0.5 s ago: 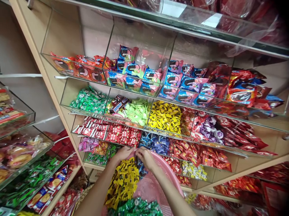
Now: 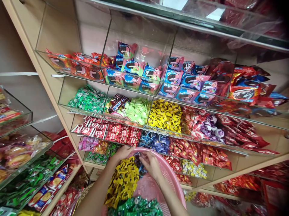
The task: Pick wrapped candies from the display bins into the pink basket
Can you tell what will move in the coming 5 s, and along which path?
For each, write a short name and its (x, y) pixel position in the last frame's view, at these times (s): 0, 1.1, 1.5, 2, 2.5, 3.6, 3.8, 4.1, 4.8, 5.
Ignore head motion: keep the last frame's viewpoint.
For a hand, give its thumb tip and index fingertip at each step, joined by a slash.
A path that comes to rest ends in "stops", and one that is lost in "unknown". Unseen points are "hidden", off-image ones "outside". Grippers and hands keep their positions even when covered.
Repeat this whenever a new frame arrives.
blue wrapped candies: hidden (154, 145) (155, 145) (151, 145) (160, 148) (142, 181) (137, 186) stops
right hand: (141, 159)/(141, 153) (155, 145)/(154, 147) (156, 144)/(154, 145) (150, 144)/(148, 145) (158, 150)/(156, 150) (144, 187)/(143, 187) (141, 189)/(140, 188) (139, 193)/(140, 189) (150, 142)/(149, 142) (148, 140)/(147, 139)

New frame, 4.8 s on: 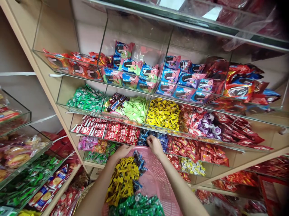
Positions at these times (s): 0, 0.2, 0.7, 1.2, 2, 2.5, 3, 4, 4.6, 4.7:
blue wrapped candies: hidden (147, 139) (144, 138) (145, 151) (142, 175) (138, 177) (139, 177) hidden hidden hidden
right hand: (149, 140)/(147, 140) (147, 139)/(146, 138) (145, 138)/(143, 140) (151, 152)/(149, 156) (147, 176)/(145, 180) (141, 174)/(138, 176) (142, 180)/(141, 176) unknown

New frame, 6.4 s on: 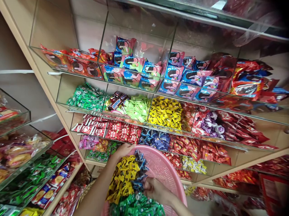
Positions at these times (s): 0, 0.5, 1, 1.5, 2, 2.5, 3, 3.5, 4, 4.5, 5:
handful of blue wrapped candies: hidden hidden (145, 136) (144, 134) (145, 136) (140, 184) (139, 184) (140, 186) hidden hidden hidden
handful of blue wrapped candies: hidden hidden hidden hidden hidden hidden hidden (151, 135) (150, 135) (152, 138) (140, 177)
right hand: (148, 193)/(147, 190) (152, 164)/(152, 166) (145, 133)/(148, 127) (144, 133)/(145, 129) (144, 137)/(144, 131) (141, 192)/(138, 178) (137, 189)/(138, 177) (150, 134)/(152, 130) (149, 134)/(151, 130) (150, 138)/(150, 134) (137, 177)/(136, 168)

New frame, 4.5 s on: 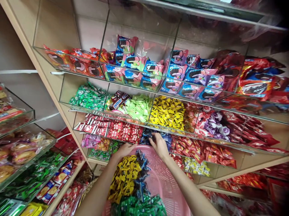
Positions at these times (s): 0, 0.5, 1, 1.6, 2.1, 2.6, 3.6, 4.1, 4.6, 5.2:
handful of blue wrapped candies: (153, 139) (140, 177) (137, 181) (135, 186) hidden hidden hidden hidden hidden hidden
blue wrapped candies: hidden hidden hidden (152, 139) (151, 139) (150, 164) hidden hidden hidden hidden
blue wrapped candies: hidden hidden hidden hidden hidden hidden hidden (152, 139) (152, 142) (145, 170)
right hand: (151, 138)/(151, 134) (137, 178)/(137, 169) (135, 175)/(136, 168) (150, 134)/(151, 139) (150, 135)/(151, 137) (152, 160)/(154, 166) (149, 155)/(155, 164) (150, 134)/(151, 139) (151, 136)/(151, 140) (149, 166)/(151, 171)

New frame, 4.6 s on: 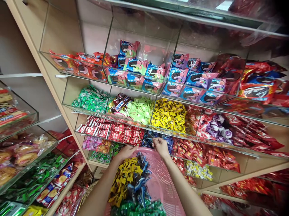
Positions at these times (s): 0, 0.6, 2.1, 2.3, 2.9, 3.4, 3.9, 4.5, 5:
blue wrapped candies: (154, 144) (147, 173) (143, 174) (143, 174) hidden hidden hidden hidden hidden
handful of blue wrapped candies: hidden hidden hidden hidden (150, 138) (148, 138) (150, 140) (143, 153) (137, 157)
right hand: (153, 138)/(153, 143) (150, 169)/(153, 175) (146, 169)/(146, 177) (146, 167)/(148, 180) (150, 138)/(149, 137) (149, 138)/(148, 138) (150, 138)/(149, 140) (147, 150)/(146, 152) (139, 157)/(138, 159)

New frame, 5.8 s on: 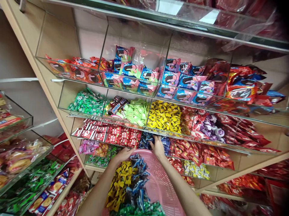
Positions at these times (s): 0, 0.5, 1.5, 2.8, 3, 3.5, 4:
handful of blue wrapped candies: (153, 141) (151, 141) (142, 162) (139, 168) (138, 167) hidden hidden
right hand: (151, 140)/(152, 135) (151, 139)/(150, 137) (146, 160)/(142, 159) (143, 167)/(139, 165) (151, 154)/(148, 153) (145, 141)/(146, 140) (151, 139)/(150, 140)

